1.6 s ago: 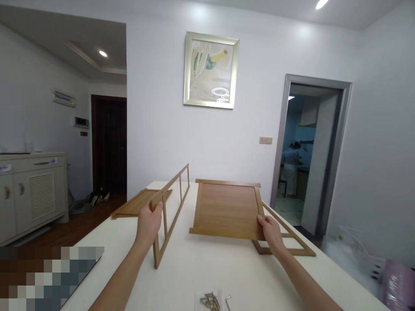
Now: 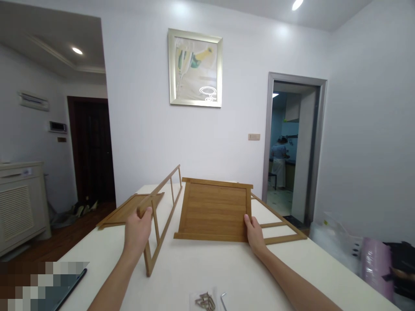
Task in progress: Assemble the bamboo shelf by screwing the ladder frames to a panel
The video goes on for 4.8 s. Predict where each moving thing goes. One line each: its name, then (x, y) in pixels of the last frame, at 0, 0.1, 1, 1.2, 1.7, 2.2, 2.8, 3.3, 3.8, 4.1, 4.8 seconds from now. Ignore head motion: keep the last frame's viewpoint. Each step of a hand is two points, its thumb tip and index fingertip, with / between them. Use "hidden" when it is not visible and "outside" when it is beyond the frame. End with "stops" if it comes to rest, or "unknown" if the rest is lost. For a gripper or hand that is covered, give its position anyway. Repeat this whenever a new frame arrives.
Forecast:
right hand: (245, 214)/(248, 224) (245, 214)/(248, 224) (241, 215)/(241, 217) (242, 216)/(242, 211) (240, 217)/(241, 208) (240, 216)/(241, 205) (241, 215)/(241, 204) (241, 215)/(241, 204) (241, 208)/(245, 199) (242, 202)/(257, 190) (189, 194)/(190, 199)

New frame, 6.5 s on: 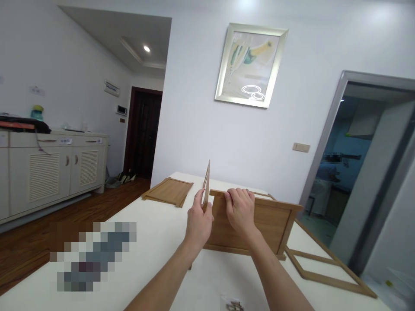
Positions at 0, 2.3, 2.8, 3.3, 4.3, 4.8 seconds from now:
bamboo ladder frame: (205, 199) (209, 208) (208, 208) stops
left hand: (211, 200)/(206, 188) (209, 188)/(207, 191) (207, 189)/(205, 184) (209, 188)/(207, 191) (210, 182)/(218, 186) (212, 191)/(213, 193)

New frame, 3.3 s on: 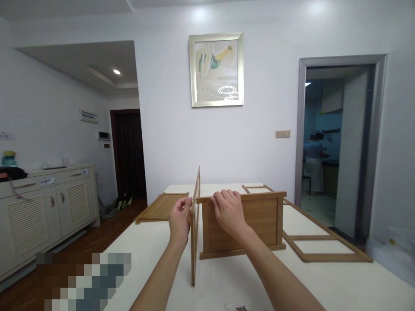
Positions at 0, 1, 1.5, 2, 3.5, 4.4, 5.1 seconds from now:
left hand: (192, 197)/(192, 200) (193, 190)/(202, 192) (198, 198)/(198, 200) (196, 198)/(198, 202) (193, 199)/(197, 198) stops

